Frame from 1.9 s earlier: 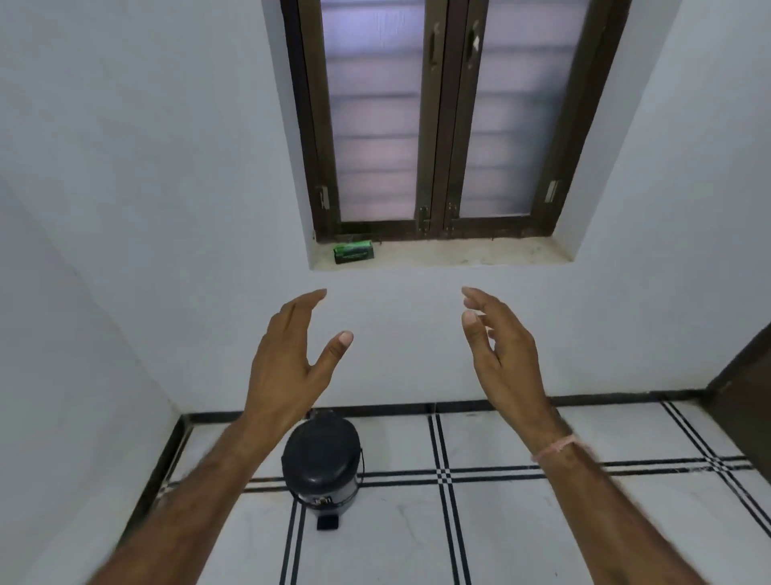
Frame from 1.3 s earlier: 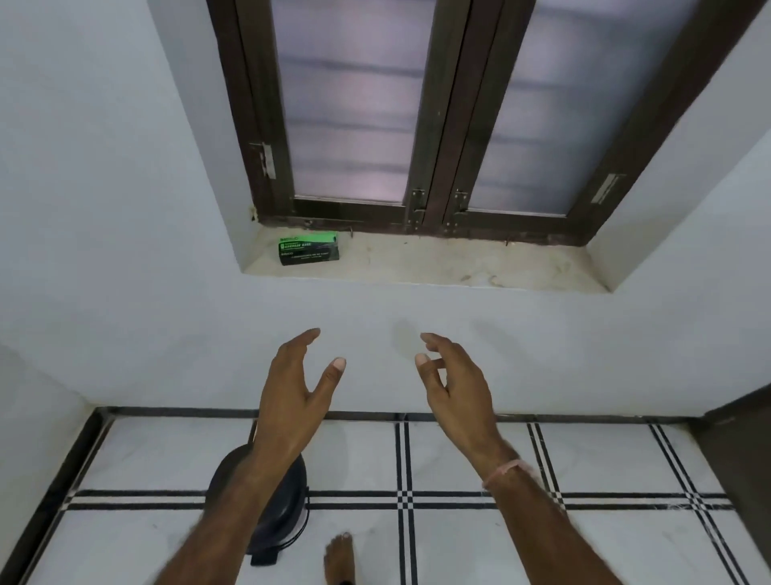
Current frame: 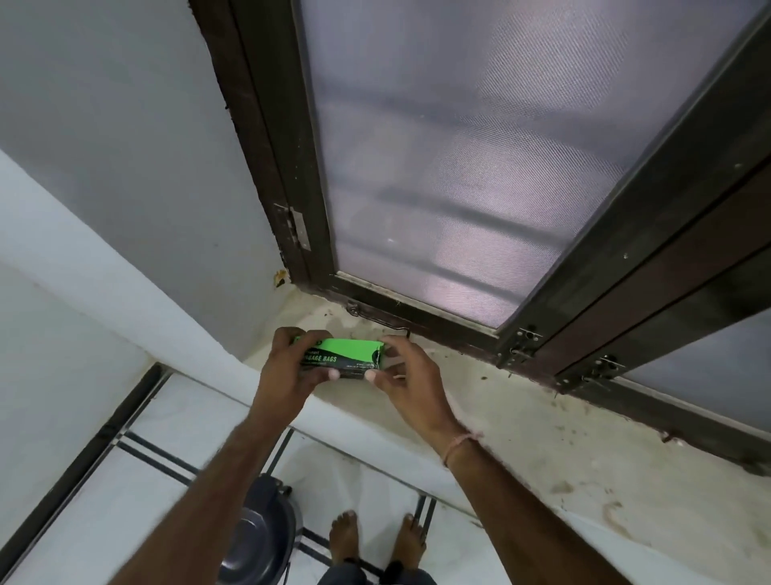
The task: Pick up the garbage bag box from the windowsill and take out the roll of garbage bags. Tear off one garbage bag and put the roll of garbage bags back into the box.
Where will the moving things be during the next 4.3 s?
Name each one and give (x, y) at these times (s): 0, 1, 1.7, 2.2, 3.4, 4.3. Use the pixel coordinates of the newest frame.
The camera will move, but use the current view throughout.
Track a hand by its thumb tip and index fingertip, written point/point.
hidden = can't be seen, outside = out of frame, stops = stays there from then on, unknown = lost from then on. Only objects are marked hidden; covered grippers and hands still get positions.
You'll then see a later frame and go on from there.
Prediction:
green and black garbage bag box: (342, 357) (326, 361) (318, 367) (321, 369) (350, 350) (336, 352)
roll of black garbage bags: hidden hidden hidden hidden (437, 379) (401, 367)
left hand: (336, 374)/(329, 343) (314, 377)/(316, 340) (307, 381)/(314, 344) (310, 385)/(317, 346) (341, 363)/(343, 328) (390, 355)/(393, 348)
right hand: (368, 373)/(376, 340) (366, 386)/(373, 367) (383, 376)/(380, 374) (383, 381)/(380, 366) (445, 388)/(446, 367) (410, 374)/(410, 356)

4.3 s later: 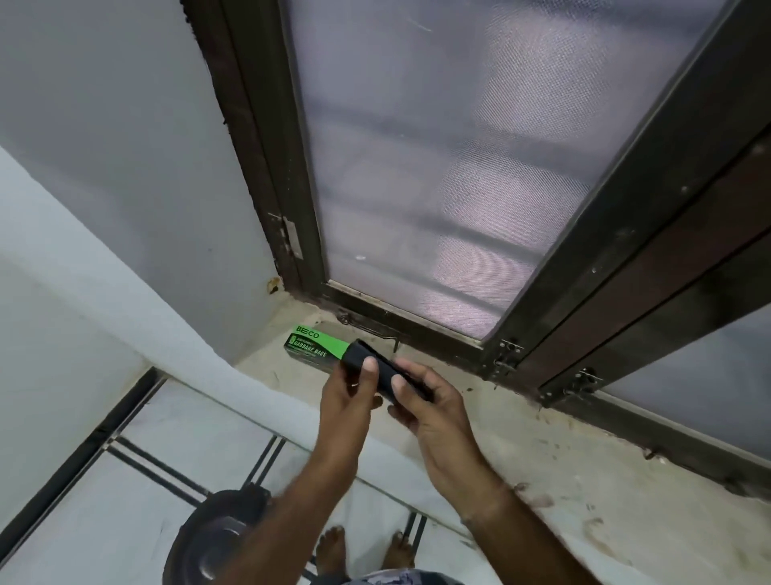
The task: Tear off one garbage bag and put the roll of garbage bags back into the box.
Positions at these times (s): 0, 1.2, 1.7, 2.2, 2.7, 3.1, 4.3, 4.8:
roll of black garbage bags: (385, 373) (303, 478) (259, 512) (244, 542) (228, 549) (218, 548) (231, 558) (241, 561)
left hand: (375, 360)/(379, 354) (299, 427)/(336, 429) (251, 455)/(298, 452) (225, 472)/(291, 481) (209, 474)/(277, 486) (199, 476)/(269, 481) (221, 484)/(274, 489) (237, 481)/(282, 486)
right hand: (394, 380)/(395, 362) (345, 414)/(349, 441) (297, 450)/(294, 458) (286, 473)/(289, 503) (267, 487)/(274, 505) (281, 464)/(272, 487) (274, 490)/(274, 495) (263, 487)/(253, 506)

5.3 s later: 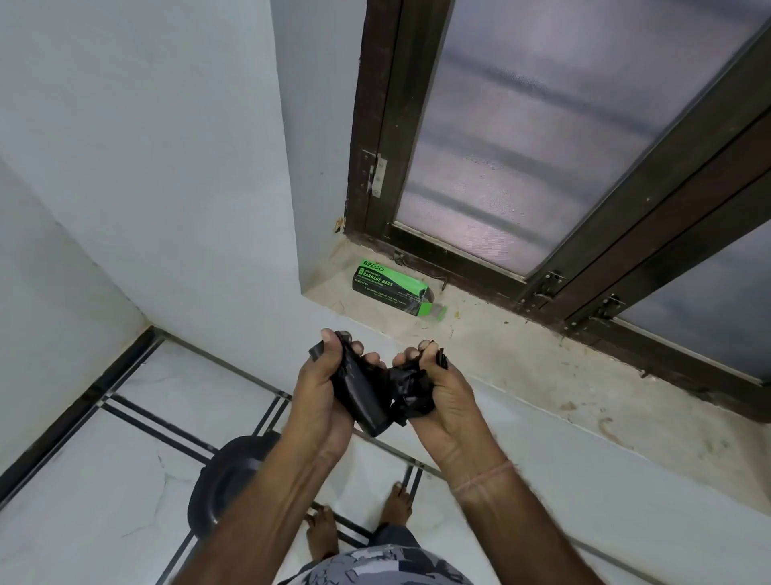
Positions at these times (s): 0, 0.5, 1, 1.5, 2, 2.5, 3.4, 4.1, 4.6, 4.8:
green and black garbage bag box: (392, 288) (392, 288) (392, 288) (398, 290) (399, 291) (400, 292) (426, 308) (425, 316) stops
roll of black garbage bags: (355, 386) (340, 377) (397, 335) (477, 308) (483, 304) (485, 296) (466, 292) hidden hidden hidden
single black garbage bag: (412, 388) (443, 404) (443, 389) (505, 355) (508, 350) (524, 336) (503, 322) (504, 328) (507, 322) (506, 319)
left hand: (334, 325)/(353, 341) (325, 322)/(341, 339) (368, 292)/(381, 307) (406, 310)/(396, 264) (412, 305)/(402, 274) (411, 309)/(404, 275) (436, 321)/(426, 290) (436, 328)/(422, 298) (434, 330)/(422, 300) (437, 329)/(429, 298)
right hand: (420, 340)/(417, 355) (419, 341)/(414, 349) (415, 331)/(409, 332) (495, 307)/(487, 304) (499, 303)/(493, 299) (504, 294)/(499, 285) (484, 289)/(473, 288) (483, 300)/(478, 286) (474, 313)/(469, 301) (471, 320)/(471, 316)

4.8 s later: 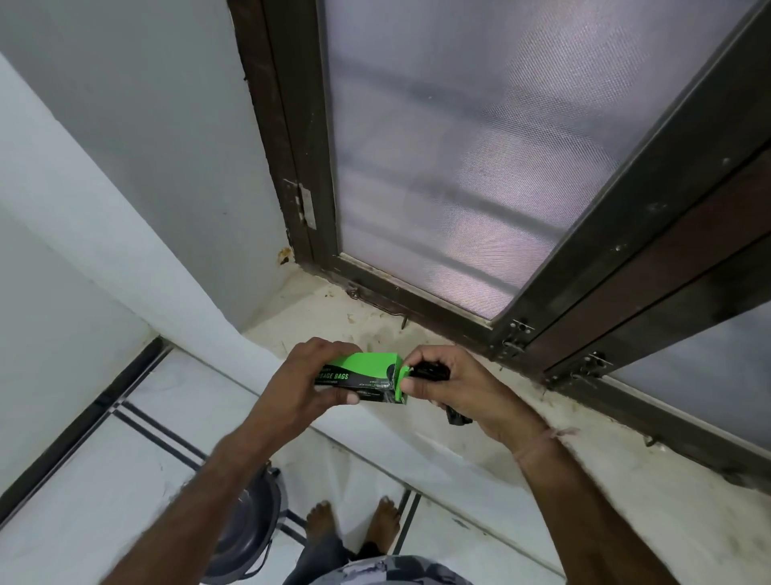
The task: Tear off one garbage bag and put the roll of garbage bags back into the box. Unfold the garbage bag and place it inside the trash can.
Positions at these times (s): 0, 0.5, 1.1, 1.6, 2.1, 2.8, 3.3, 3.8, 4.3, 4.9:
green and black garbage bag box: (358, 376) (364, 378) (351, 349) (354, 349) (340, 347) stops
single black garbage bag: (443, 386) (444, 393) (417, 373) (419, 406) (341, 445) outside outside outside outside outside
left hand: (361, 393)/(359, 352) (364, 394)/(364, 354) (343, 363)/(349, 327) (363, 372)/(347, 336) (333, 404)/(336, 430) outside outside outside outside outside
right hand: (401, 385)/(402, 380) (405, 367)/(403, 365) (391, 359)/(386, 342) (410, 357)/(394, 366) (347, 394)/(323, 414) outside outside outside outside outside

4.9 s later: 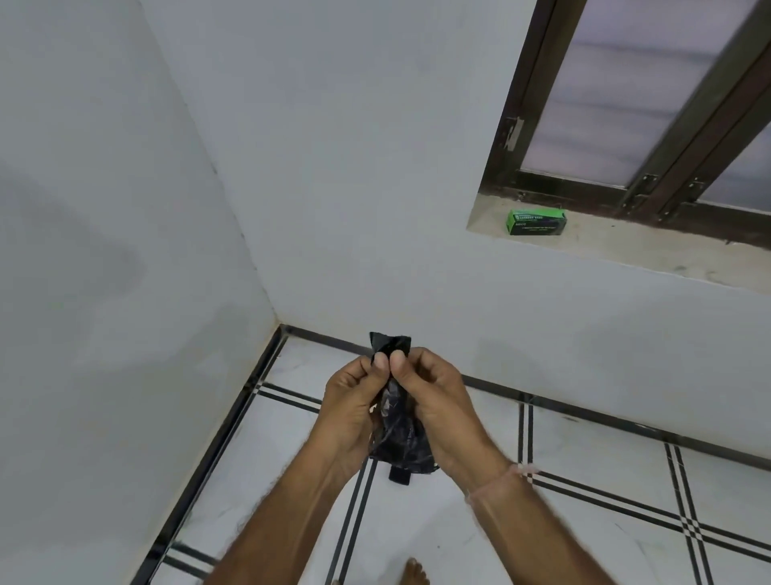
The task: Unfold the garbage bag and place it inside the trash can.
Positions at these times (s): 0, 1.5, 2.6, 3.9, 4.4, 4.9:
single black garbage bag: (396, 408) (393, 441) (363, 433) (375, 419) (374, 415) (363, 418)
left hand: (389, 355)/(400, 370) (406, 389)/(417, 404) (337, 362)/(358, 390) (294, 390)/(307, 388) (285, 390)/(309, 406) (269, 388)/(283, 382)
right hand: (390, 354)/(384, 368) (400, 396)/(398, 407) (360, 416)/(367, 428) (472, 392)/(453, 394) (475, 399)/(458, 395) (491, 413)/(478, 401)

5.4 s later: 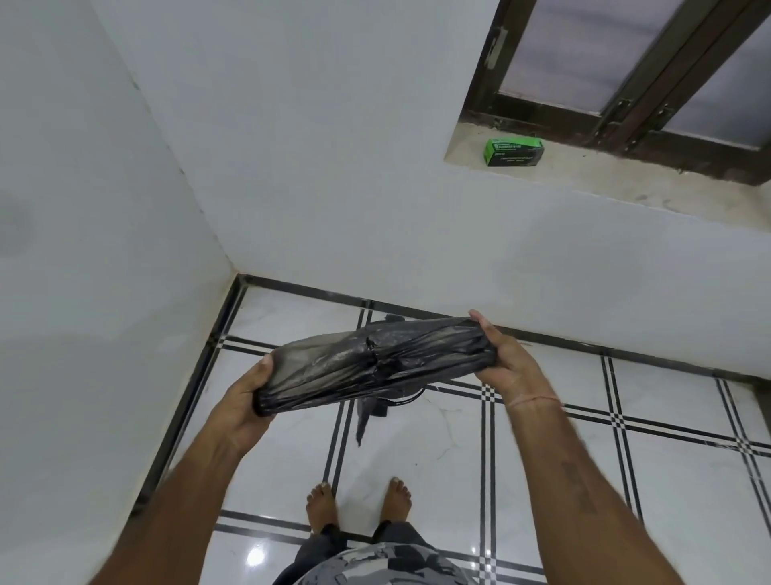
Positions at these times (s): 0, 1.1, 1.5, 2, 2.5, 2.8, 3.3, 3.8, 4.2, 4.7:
single black garbage bag: (376, 362) (371, 221) (375, 258) (368, 309) (373, 284) (388, 288) (385, 339) (377, 353) (383, 358) (391, 356)
left hand: (274, 360)/(294, 359) (287, 204)/(332, 219) (276, 211)/(328, 220) (266, 247)/(313, 255) (290, 217)/(322, 227) (324, 238)/(350, 249) (334, 301)/(353, 310) (348, 328)/(351, 329) (374, 348)/(358, 335) (388, 347)/(371, 332)
right hand: (473, 321)/(465, 316) (420, 209)/(417, 191) (441, 199)/(432, 187) (441, 254)/(420, 266) (435, 240)/(423, 245) (442, 256)/(424, 268) (430, 314)/(414, 322) (414, 333)/(399, 339) (404, 339)/(406, 339) (403, 340)/(404, 341)

